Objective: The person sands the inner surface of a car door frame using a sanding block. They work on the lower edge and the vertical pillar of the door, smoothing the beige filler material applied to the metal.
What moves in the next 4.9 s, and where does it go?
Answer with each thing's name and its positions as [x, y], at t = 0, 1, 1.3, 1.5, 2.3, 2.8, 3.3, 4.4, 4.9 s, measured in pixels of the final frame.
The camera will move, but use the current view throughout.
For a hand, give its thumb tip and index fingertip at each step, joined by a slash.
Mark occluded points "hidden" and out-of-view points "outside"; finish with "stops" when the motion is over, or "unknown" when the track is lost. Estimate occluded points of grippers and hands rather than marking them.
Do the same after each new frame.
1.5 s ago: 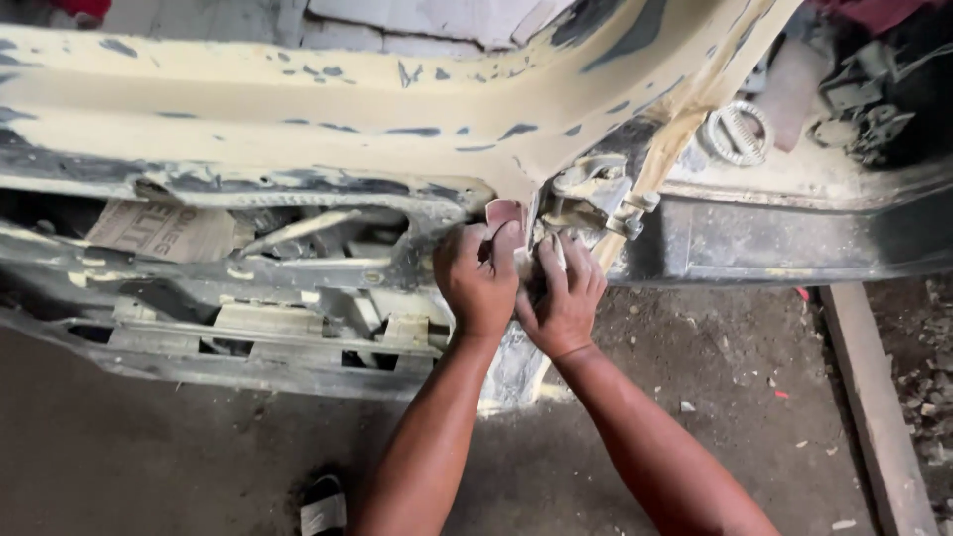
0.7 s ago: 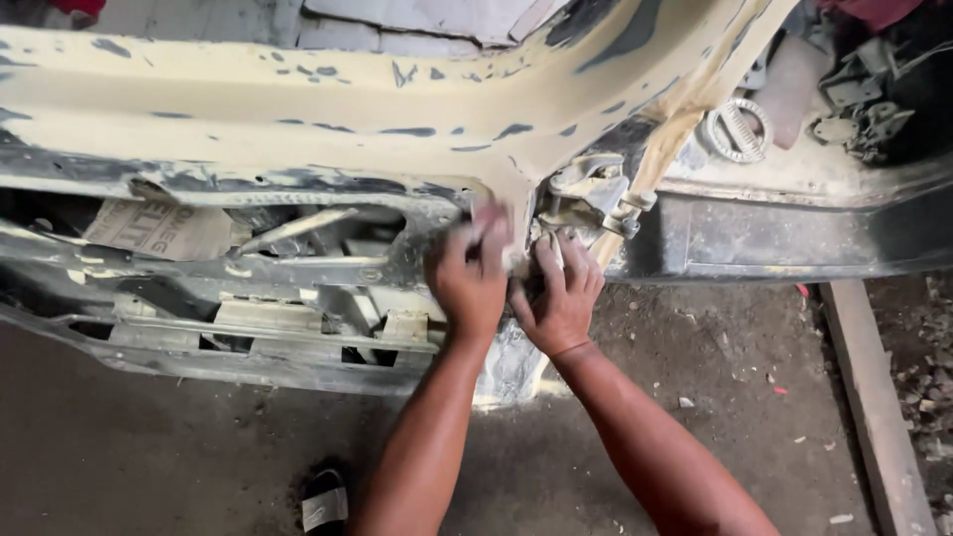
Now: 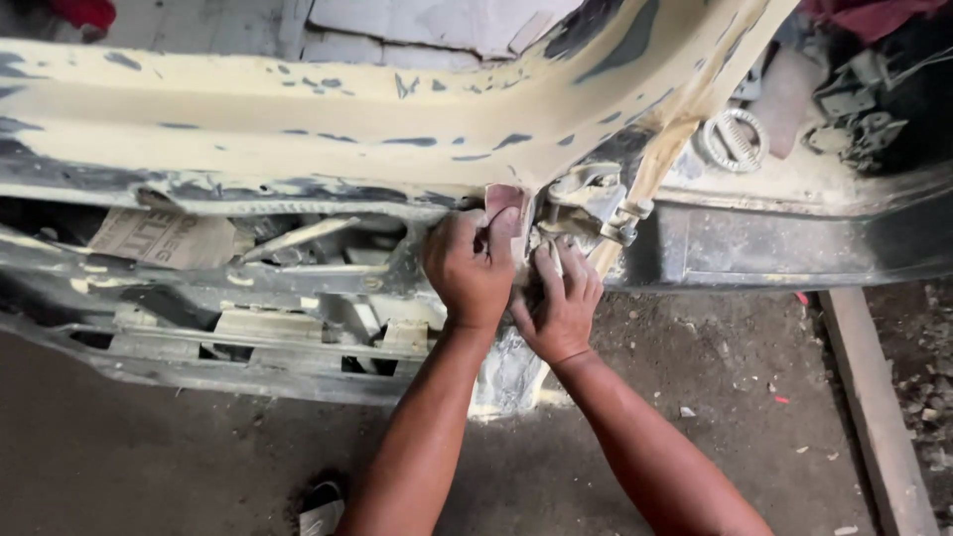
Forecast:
small reddish folded sandpaper: [503, 203] [496, 206] [503, 204] [491, 269] [502, 238] [481, 301] [513, 279] [490, 246] [489, 276]
left hand: [511, 211]/[490, 227] [503, 217]/[481, 233] [502, 230]/[485, 238] [489, 270]/[476, 277] [503, 246]/[487, 255] [468, 297]/[472, 294] [502, 302]/[495, 286] [499, 265]/[491, 247] [494, 279]/[489, 265]
right hand: [514, 295]/[543, 250] [520, 297]/[547, 253] [521, 299]/[548, 252] [522, 292]/[551, 248] [523, 292]/[550, 249] [524, 291]/[544, 251] [515, 292]/[517, 290] [549, 271]/[552, 235] [548, 276]/[551, 240]

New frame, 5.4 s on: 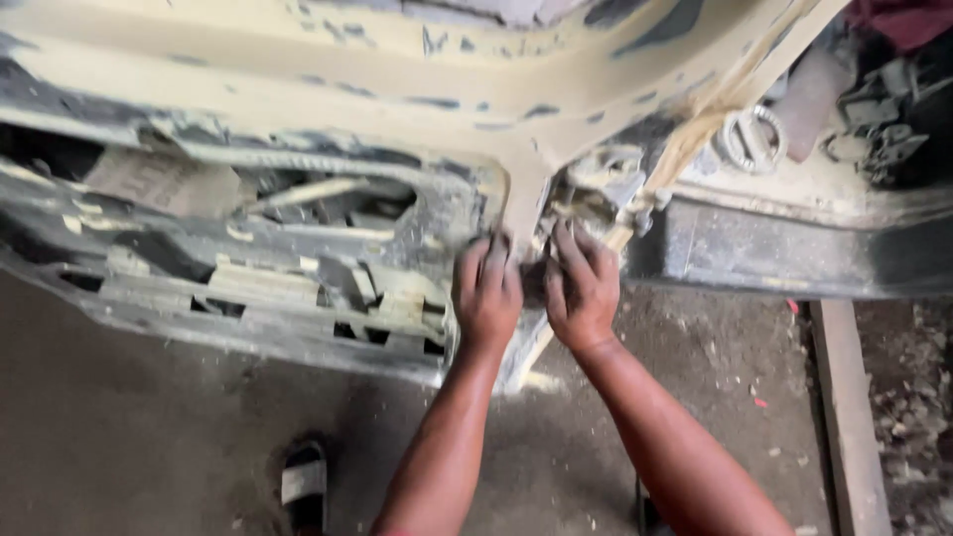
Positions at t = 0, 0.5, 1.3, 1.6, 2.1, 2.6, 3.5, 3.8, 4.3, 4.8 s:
small reddish folded sandpaper: [497, 237] [504, 224] [497, 260] [498, 261] [504, 227] [516, 231] [531, 245] [533, 236] [522, 268] [547, 238]
left hand: [504, 253]/[499, 231] [504, 248]/[503, 231] [502, 270]/[501, 254] [499, 276]/[498, 262] [507, 250]/[503, 235] [511, 251]/[514, 239] [513, 257]/[523, 241] [513, 257]/[526, 236] [508, 270]/[521, 252] [525, 253]/[540, 231]
right hand: [554, 266]/[562, 228] [555, 261]/[561, 226] [556, 258]/[563, 223] [557, 258]/[565, 221] [556, 261]/[564, 226] [561, 258]/[569, 224] [564, 264]/[571, 227] [565, 264]/[573, 226] [564, 268]/[571, 232] [578, 274]/[573, 238]

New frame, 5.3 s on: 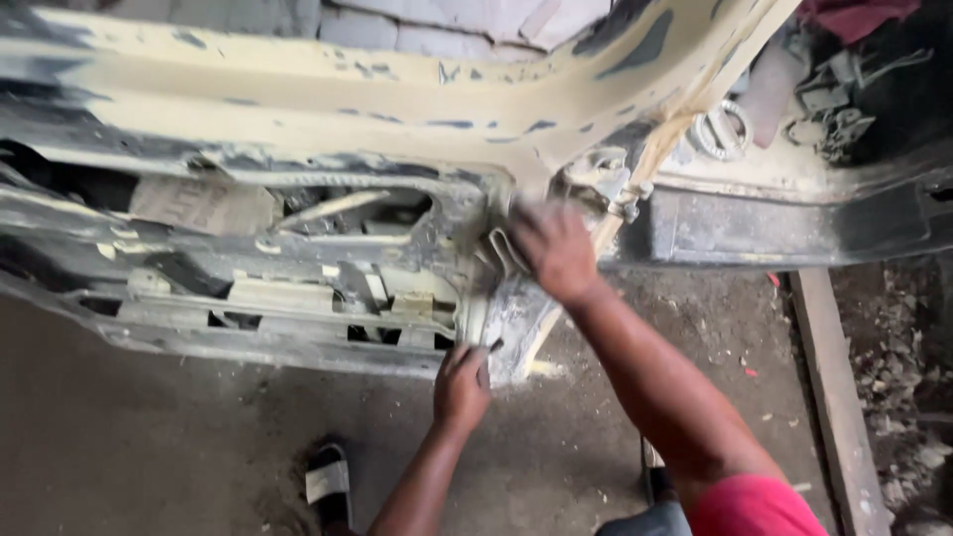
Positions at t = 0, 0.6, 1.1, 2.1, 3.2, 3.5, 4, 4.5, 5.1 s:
small reddish folded sandpaper: [485, 357] [465, 358] [464, 315] [472, 312] [632, 176] [633, 143] [660, 125] [657, 119] [661, 107]
dusty whitish rag: [511, 241] [515, 256] [543, 144] [561, 179] [568, 207] [571, 46] [566, 74] [568, 66] [561, 87]
left hand: [480, 363]/[484, 356] [467, 358]/[468, 348] [467, 321]/[467, 310] [477, 321]/[474, 317] [586, 226]/[583, 201] [590, 68]/[585, 45] [579, 92]/[569, 73] stops
right hand: [528, 239]/[512, 216] [528, 262]/[514, 249] [552, 158]/[553, 116] [579, 165]/[620, 143] [623, 179]/[615, 171] [622, 128]/[635, 143] [650, 126]/[657, 128] [647, 113]/[659, 137] [660, 95]/[672, 119]

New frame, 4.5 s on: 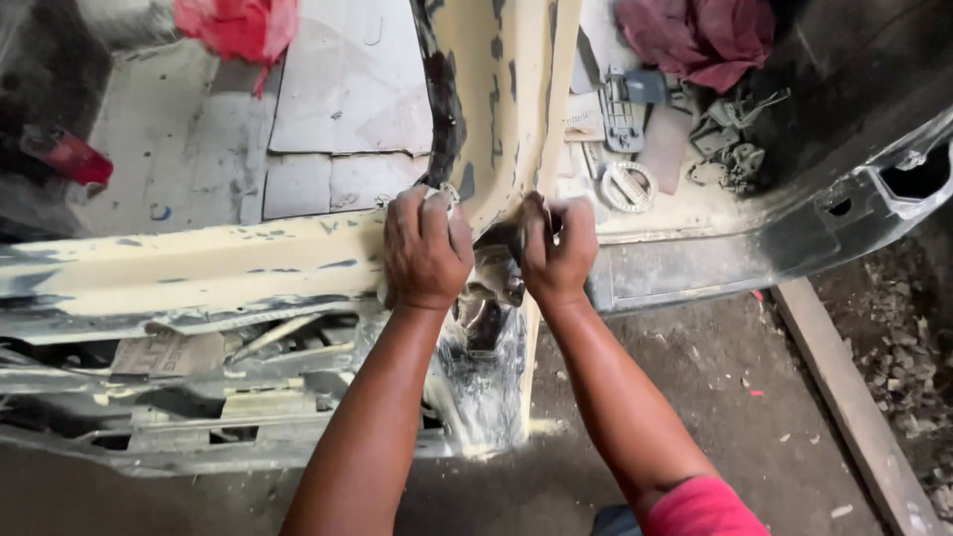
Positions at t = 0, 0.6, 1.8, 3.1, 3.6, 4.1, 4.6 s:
small reddish folded sandpaper: [542, 213] [541, 205] [542, 210] [538, 232] [542, 217] [533, 243] [538, 235]
dusty whitish rag: [442, 199] [442, 217] stops

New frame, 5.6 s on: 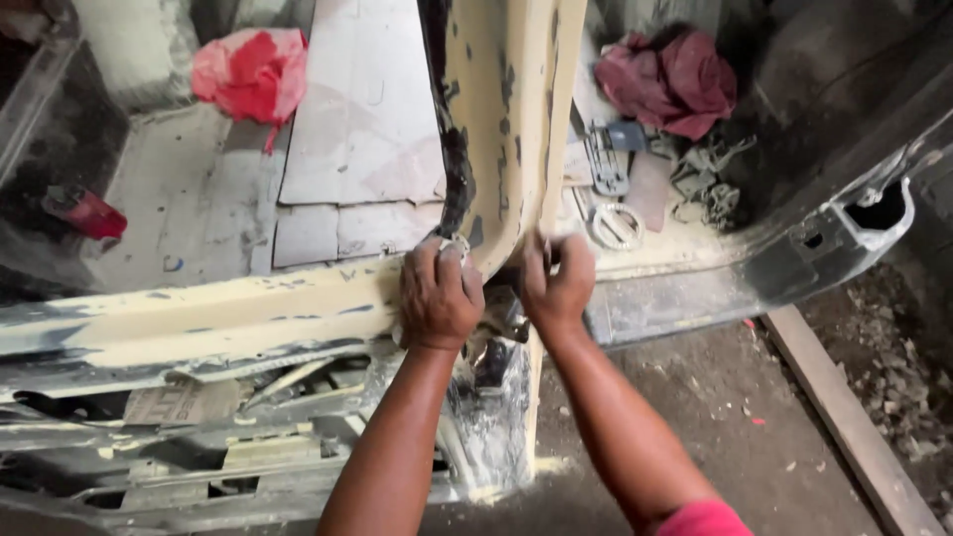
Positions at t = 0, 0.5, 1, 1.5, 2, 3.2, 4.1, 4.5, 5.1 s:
small reddish folded sandpaper: [539, 250] [541, 254] [539, 242] [538, 257] [539, 264] [542, 267] [539, 270] [541, 252] [555, 284]
right hand: [533, 232]/[547, 253] [531, 239]/[549, 259] [533, 234]/[546, 248] [533, 249]/[547, 262] [534, 256]/[546, 268] [534, 251]/[550, 269] [532, 253]/[550, 270] [531, 242]/[549, 260] [549, 278]/[554, 284]

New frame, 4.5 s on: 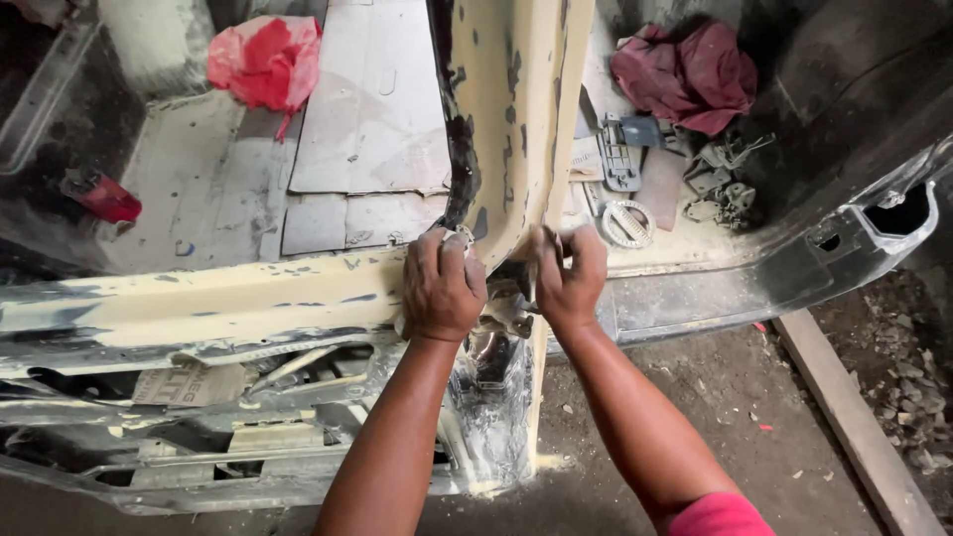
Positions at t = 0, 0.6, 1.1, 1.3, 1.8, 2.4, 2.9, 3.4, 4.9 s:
small reddish folded sandpaper: [548, 241] [561, 274] [526, 253] [529, 259] [543, 243] [587, 277] [555, 304] [561, 280] [524, 260]
dusty whitish rag: [460, 238] [458, 233] [454, 233] [459, 233] [454, 215] [508, 190] [512, 234] [548, 269] [578, 244]
left hand: [471, 249]/[459, 236] [468, 243]/[457, 229] [469, 243]/[458, 228] [471, 243]/[459, 226] [472, 237]/[461, 221] [541, 218]/[534, 213] [513, 273]/[510, 266] [558, 294]/[565, 292] [506, 250]/[501, 253]
right hand: [537, 231]/[555, 250] [555, 268]/[561, 274] [516, 248]/[535, 255] [519, 249]/[543, 259] [524, 251]/[550, 260] [571, 281]/[597, 298] [559, 282]/[551, 290] [565, 268]/[554, 270] [580, 240]/[577, 225]

